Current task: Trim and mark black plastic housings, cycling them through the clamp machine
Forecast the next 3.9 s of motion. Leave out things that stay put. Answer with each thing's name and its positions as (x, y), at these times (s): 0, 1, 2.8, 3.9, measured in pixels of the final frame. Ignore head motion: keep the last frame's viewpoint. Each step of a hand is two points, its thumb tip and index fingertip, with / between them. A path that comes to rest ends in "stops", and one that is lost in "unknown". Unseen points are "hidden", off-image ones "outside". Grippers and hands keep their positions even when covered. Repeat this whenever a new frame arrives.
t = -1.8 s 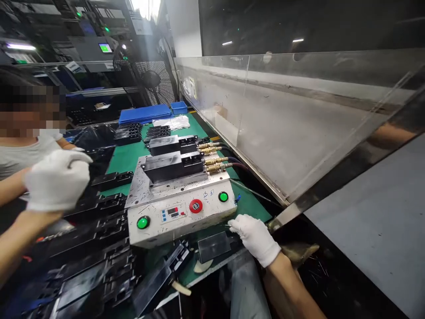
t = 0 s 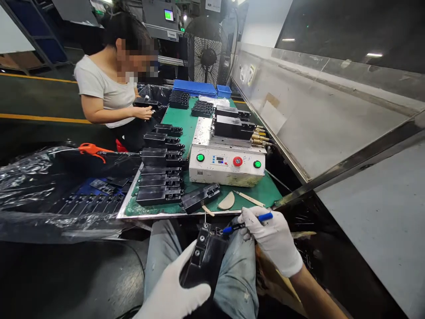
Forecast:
black plastic housing: (205, 261) (211, 264) hidden (129, 234)
blue marker pen: (248, 222) (232, 232) (217, 296) (174, 295)
left hand: (204, 288)/(204, 240) (204, 295)/(213, 243) unknown
right hand: (240, 206)/(240, 222) (224, 217)/(226, 239) (215, 294)/(202, 288) (170, 286)/(161, 281)

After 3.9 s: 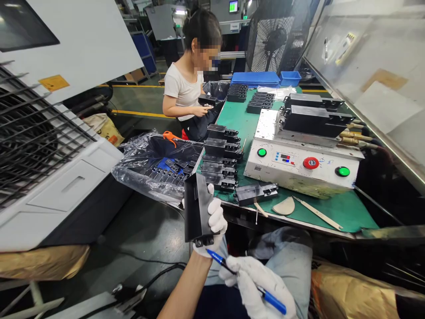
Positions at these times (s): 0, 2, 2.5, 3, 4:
black plastic housing: (198, 208) (240, 119) (239, 123) stops
black plastic housing: (256, 192) (256, 192) (268, 195) (259, 212) (225, 212)
blue marker pen: (246, 281) hidden (332, 273) outside outside
left hand: (200, 201)/(209, 201) (244, 113)/(242, 115) (267, 206)/(267, 190) (272, 208)/(262, 193) (234, 202)/(240, 189)

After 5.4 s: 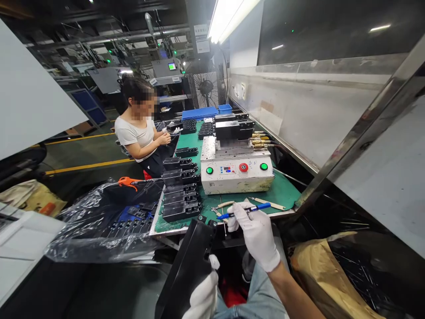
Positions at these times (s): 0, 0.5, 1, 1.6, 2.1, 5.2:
black plastic housing: hidden hidden hidden (210, 271) (224, 271) hidden
black plastic housing: (234, 130) (234, 130) (234, 130) (234, 130) (234, 130) (248, 128)
blue marker pen: (244, 211) (245, 214) (240, 217) (250, 218) (237, 217) hidden
right hand: (232, 205)/(227, 217) (234, 206)/(227, 218) (230, 209)/(224, 220) (237, 211)/(233, 223) (227, 213)/(225, 224) (290, 153)/(283, 147)

